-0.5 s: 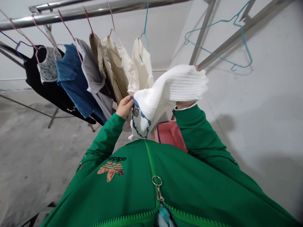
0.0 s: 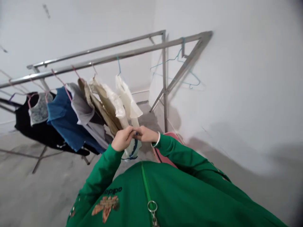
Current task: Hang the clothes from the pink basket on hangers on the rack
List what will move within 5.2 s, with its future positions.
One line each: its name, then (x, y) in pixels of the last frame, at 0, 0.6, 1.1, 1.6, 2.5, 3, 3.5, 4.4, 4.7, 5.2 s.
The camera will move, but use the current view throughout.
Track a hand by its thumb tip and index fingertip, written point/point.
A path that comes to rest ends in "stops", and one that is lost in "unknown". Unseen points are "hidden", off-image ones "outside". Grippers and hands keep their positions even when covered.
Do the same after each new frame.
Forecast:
white ribbed top with blue trim: (133, 148) (139, 149) (135, 155) (142, 152) (151, 148) (147, 146) (132, 150) (141, 149) (141, 149) (130, 150)
blue wire hanger: (178, 71) (178, 71) (171, 68) (172, 60) (155, 123) (168, 121) (166, 138) (153, 141) (153, 134) (154, 137)
left hand: (134, 131)/(134, 132) (130, 141)/(135, 139) (129, 148)/(137, 144) (135, 147)/(141, 145) (149, 141)/(149, 139) (128, 143)/(129, 139) (134, 139)/(133, 142) (137, 138)/(137, 138) (134, 135)/(134, 136) (130, 137)/(129, 138)
right hand: (132, 136)/(131, 133) (173, 87)/(175, 79) (183, 79)/(180, 81) (186, 76)/(181, 79) (150, 141)/(156, 140) (158, 136)/(164, 138) (175, 133)/(172, 132) (154, 136)/(152, 139) (157, 136)/(157, 134) (145, 149)/(136, 147)

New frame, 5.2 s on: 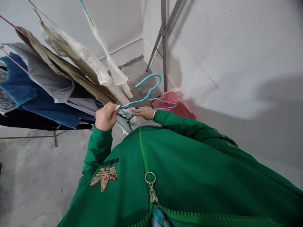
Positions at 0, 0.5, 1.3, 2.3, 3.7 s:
white ribbed top with blue trim: (125, 120) (123, 117) (127, 115) (132, 110) (138, 112)
blue wire hanger: (147, 102) (126, 103) (123, 104) (125, 103) (135, 96)
left hand: (119, 108)/(119, 109) (103, 112)/(104, 113) (102, 112)/(103, 112) (106, 114)/(108, 105) (112, 104)/(111, 105)

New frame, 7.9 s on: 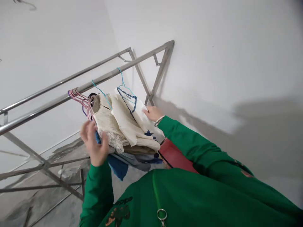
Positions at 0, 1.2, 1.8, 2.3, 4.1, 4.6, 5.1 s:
white ribbed top with blue trim: (140, 113) (213, 127) (201, 144) (185, 153) hidden (183, 153) hidden
blue wire hanger: (125, 91) (119, 96) (126, 101) stops
plain cream top: (125, 123) (125, 123) (125, 123) (125, 123) (166, 150) (201, 134) (179, 163)
left hand: (111, 138)/(103, 124) (117, 111)/(115, 110) (135, 123)/(130, 117) (142, 126)/(137, 113) (163, 147)/(162, 147) (145, 153)/(145, 152) (106, 140)/(106, 137)
right hand: (143, 112)/(146, 111) (222, 118)/(207, 123) (225, 132)/(219, 132) (185, 138)/(185, 139) unknown

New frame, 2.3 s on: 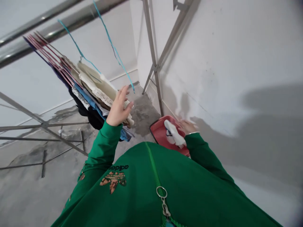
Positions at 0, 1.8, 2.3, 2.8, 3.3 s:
plain cream top: (99, 82) (151, 133) (198, 121) (165, 141) (165, 141)
cream lace top: (97, 91) (97, 91) (97, 91) (97, 91) (106, 100)
left hand: (132, 102)/(130, 86) (152, 128)/(150, 128) (132, 130)/(133, 129) (88, 113)/(88, 109) (95, 92)/(83, 73)

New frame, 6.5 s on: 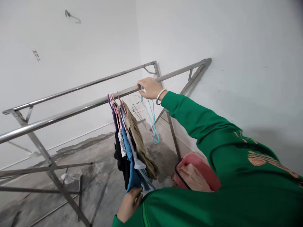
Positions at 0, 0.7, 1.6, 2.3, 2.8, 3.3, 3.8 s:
blue wire hanger: (151, 115) (193, 96) stops
blue wire hanger: (149, 117) (191, 98) stops
pale gray wire hanger: (141, 115) (185, 93) (188, 94) stops
khaki garment: (140, 142) (140, 142) (140, 142) (140, 142) (145, 137) (146, 136) (144, 138)
dark pink wire hanger: (122, 106) (122, 106) (122, 106) (122, 106) (122, 106) (136, 112) (141, 120)
gray shirt: (137, 158) (137, 158) (137, 158) (131, 157) (129, 158) (120, 130) (120, 130)
left hand: (141, 193)/(145, 191) (159, 184)/(161, 184) (136, 129)/(128, 122) (129, 131)/(131, 138) (130, 141)/(129, 125) (148, 141)/(148, 143) (154, 147)/(156, 155)
right hand: (140, 91)/(138, 88) (179, 75)/(180, 72) (151, 158)/(144, 136) (147, 168)/(141, 143) (157, 158)/(158, 159) (155, 156)/(152, 149) (156, 162)/(148, 139)

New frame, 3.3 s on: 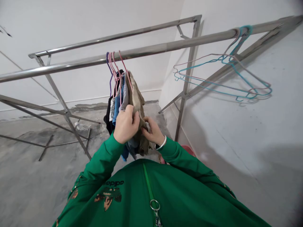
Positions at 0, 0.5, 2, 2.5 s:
khaki garment: (140, 110) (135, 110) (217, 160) (219, 172)
dark pink wire hanger: (129, 79) (130, 89) (156, 84) (156, 84)
left hand: (136, 114)/(136, 115) (137, 120)/(137, 127) (155, 143)/(158, 136) (134, 136)/(135, 133)
right hand: (142, 129)/(141, 123) (138, 133)/(139, 113) (236, 151)/(227, 150) (223, 157)/(221, 154)

